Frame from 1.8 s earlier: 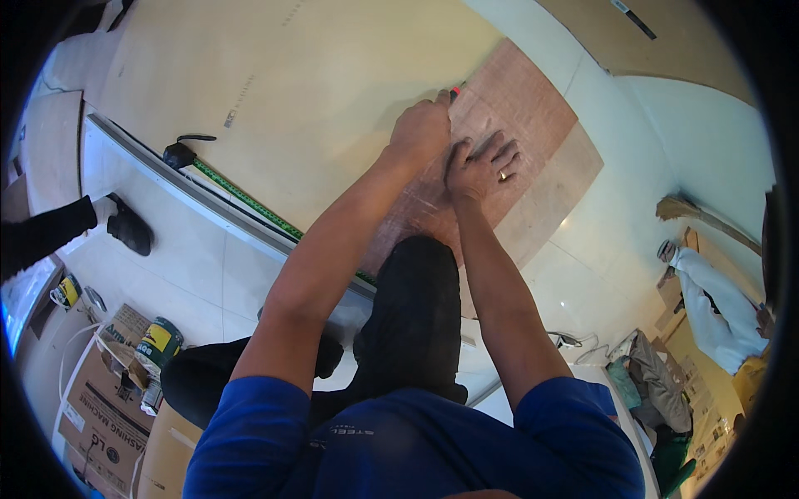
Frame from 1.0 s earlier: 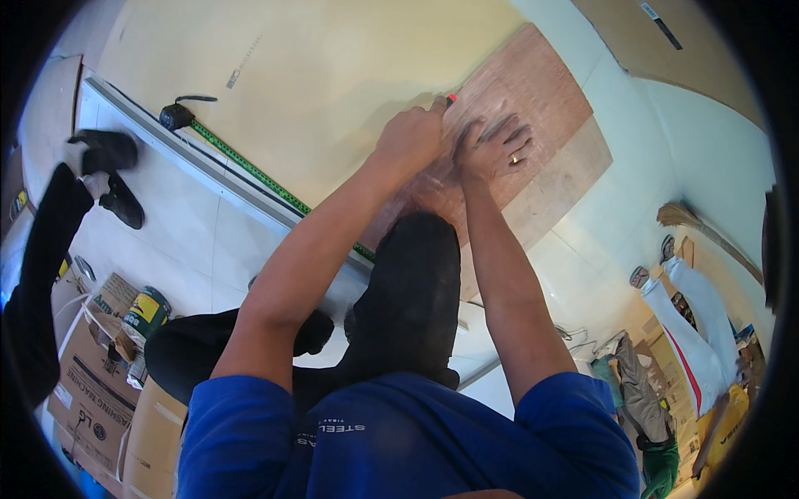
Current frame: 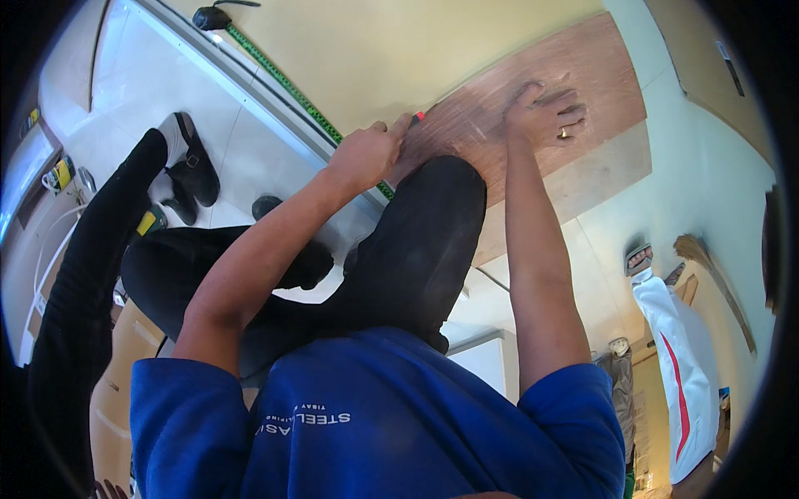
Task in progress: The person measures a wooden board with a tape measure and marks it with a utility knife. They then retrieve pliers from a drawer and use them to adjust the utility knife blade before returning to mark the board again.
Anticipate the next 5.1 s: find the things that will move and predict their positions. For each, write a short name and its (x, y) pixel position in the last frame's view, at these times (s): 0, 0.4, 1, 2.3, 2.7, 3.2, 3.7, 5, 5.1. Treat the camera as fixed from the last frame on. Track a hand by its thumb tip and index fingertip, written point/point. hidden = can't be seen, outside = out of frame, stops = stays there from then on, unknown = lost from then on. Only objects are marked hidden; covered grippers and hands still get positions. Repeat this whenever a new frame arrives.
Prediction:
red and black utility knife: (412, 121) (375, 152) (425, 76) (578, 25) (552, 32) (536, 42) (488, 72) (436, 115) (428, 121)
left hand: (398, 145)/(405, 115) (359, 176)/(367, 146) (411, 98)/(421, 66) (566, 30)/(570, 20) (535, 44)/(540, 30) (518, 59)/(523, 43) (471, 94)/(474, 70) (418, 140)/(427, 113) (408, 149)/(418, 122)
right hand: (538, 83)/(577, 94) (538, 82)/(578, 94) (536, 85)/(576, 97) (531, 93)/(568, 104) (532, 89)/(569, 100) (532, 90)/(572, 102) (536, 90)/(574, 101) (522, 88)/(560, 102) (523, 89)/(561, 103)

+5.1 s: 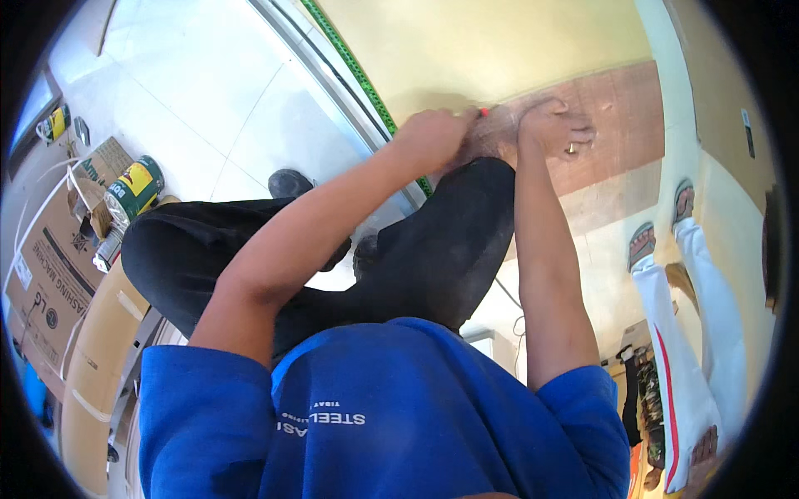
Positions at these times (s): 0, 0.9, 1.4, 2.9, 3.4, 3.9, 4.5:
red and black utility knife: (478, 115) (424, 137) (405, 148) (407, 141) (414, 138) (415, 141) (398, 149)
left hand: (455, 137)/(467, 114) (402, 159)/(417, 132) (379, 171)/(397, 142) (386, 165)/(398, 137) (395, 160)/(402, 136) (395, 159)/(403, 137) (373, 171)/(388, 147)

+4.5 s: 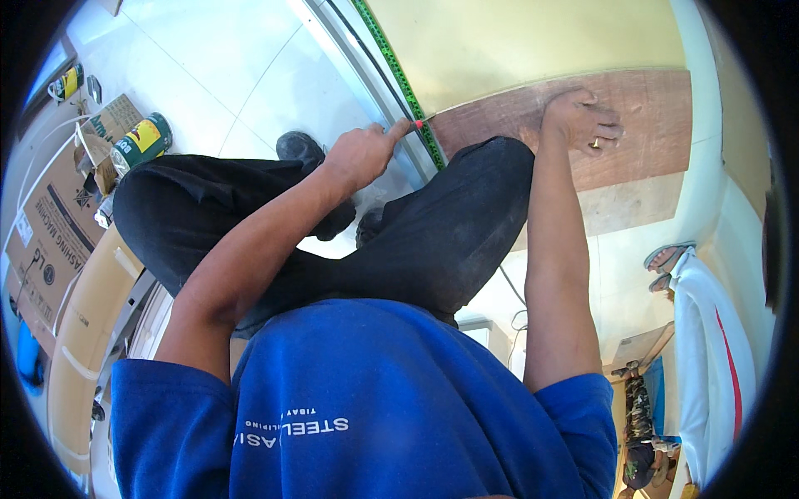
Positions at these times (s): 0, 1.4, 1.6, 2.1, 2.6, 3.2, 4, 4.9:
red and black utility knife: (413, 126) (667, 64) (668, 64) (673, 65) (657, 63) (671, 65) (676, 70) (661, 63)
left hand: (385, 145)/(402, 122) (654, 72)/(657, 53) (656, 70)/(660, 56) (662, 79)/(662, 61) (641, 71)/(644, 56) (655, 89)/(662, 56) (669, 74)/(681, 67) (667, 62)/(671, 59)
right hand: (590, 94)/(619, 120) (649, 93)/(668, 104) (648, 91)/(668, 103) (649, 90)/(670, 101) (651, 91)/(671, 102) (649, 91)/(670, 103) (647, 89)/(667, 101) (644, 88)/(666, 97)

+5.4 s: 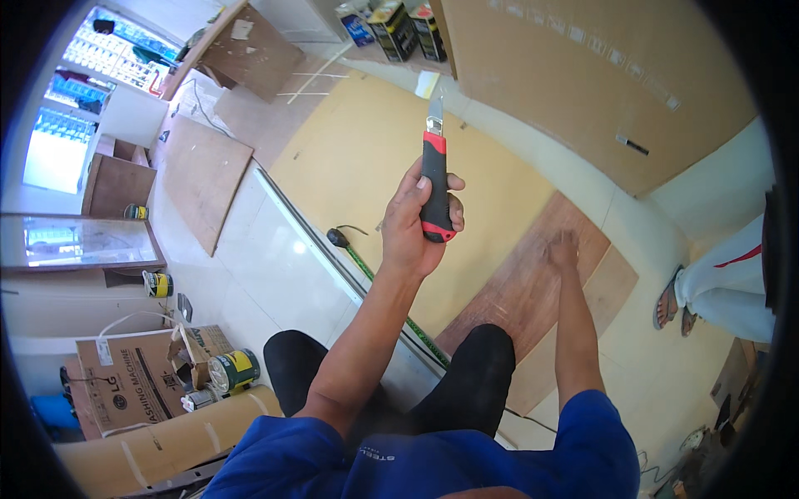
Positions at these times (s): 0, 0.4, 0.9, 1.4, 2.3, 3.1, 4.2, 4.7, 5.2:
red and black utility knife: (434, 177) (353, 224) (260, 287) (383, 299) outside (127, 398) (77, 262) (50, 283) (60, 296)
left hand: (424, 179)/(434, 152) (335, 236)/(351, 185) (270, 316)/(258, 257) (377, 315)/(387, 302) outside/(197, 495) (127, 448)/(107, 397) (78, 311)/(88, 311) (96, 358)/(103, 360) (73, 379)/(76, 383)
right hand: (551, 242)/(560, 232) (517, 308)/(520, 306) (516, 310)/(529, 305) (507, 292)/(505, 286) (223, 489)/(221, 476) (135, 372)/(147, 385) (70, 265)/(82, 263) (46, 285)/(54, 285) (56, 297)/(63, 300)

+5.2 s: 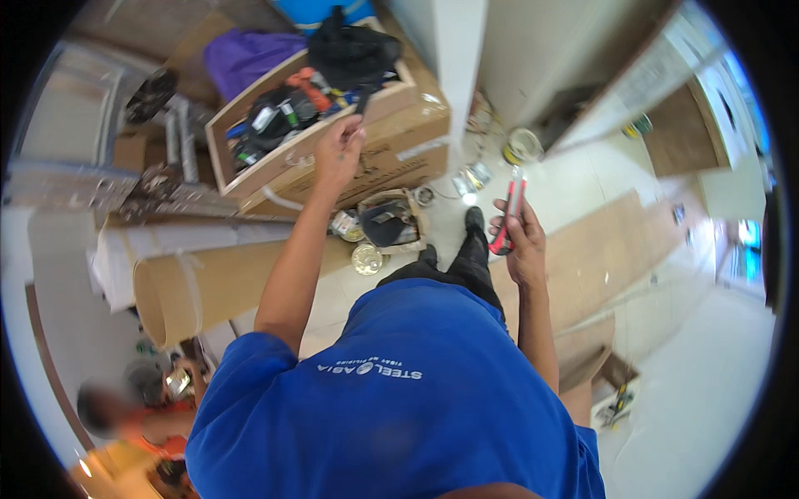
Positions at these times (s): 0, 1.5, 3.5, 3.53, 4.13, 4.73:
red and black utility knife: (511, 215) (530, 145) (522, 144) (523, 143) (524, 140) (516, 139)
black bag with strap: (351, 52) (236, 116) (207, 136) stops
round black pouch: (280, 114) hidden (285, 111) (284, 113) (237, 109) (281, 105)
left hand: (359, 133)/(357, 122) (317, 120)/(303, 93) (299, 79)/(290, 68) (302, 91)/(288, 71) (231, 104)/(221, 96) (287, 113)/(275, 87)
right hand: (510, 216)/(512, 192) (529, 142)/(525, 134) (522, 142)/(520, 134) (521, 141)/(519, 133) (521, 137)/(519, 131) (512, 132)/(510, 127)

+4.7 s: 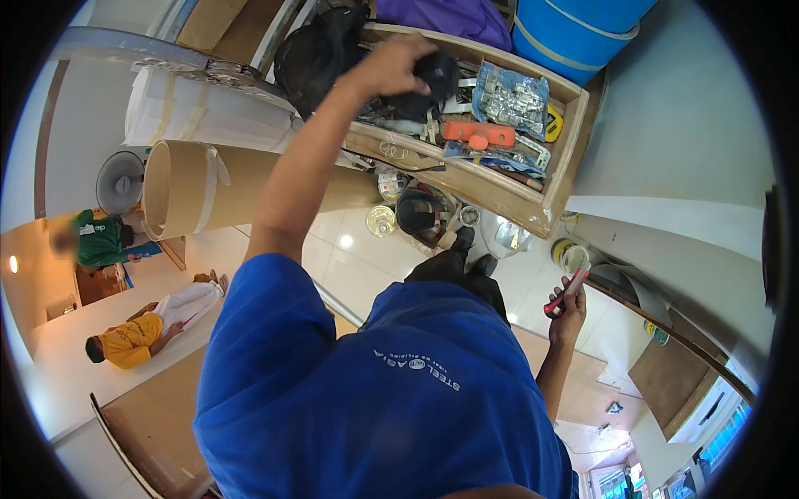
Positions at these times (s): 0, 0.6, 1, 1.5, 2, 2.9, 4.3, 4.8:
red and black utility knife: (567, 293) (562, 286) (556, 295) (557, 304) (586, 307) (615, 332) (614, 328) (598, 336)
dark-handled pliers: hidden hidden hidden hidden hidden outside (540, 264) (559, 300)
round black pouch: (424, 85) (441, 93) (431, 98) (439, 106) stops
left hand: (423, 90)/(435, 51) (455, 80)/(450, 60) (448, 112)/(435, 96) (483, 68)/(485, 63) (453, 73)/(467, 61) outside/(463, 2) (538, 284)/(539, 271) (564, 311)/(580, 284)
right hand: (569, 289)/(574, 278) (563, 285)/(569, 272) (556, 294)/(563, 282) (558, 304)/(566, 294) (585, 311)/(597, 295) (616, 343)/(629, 318) (620, 335)/(620, 308) (590, 335)/(599, 310)

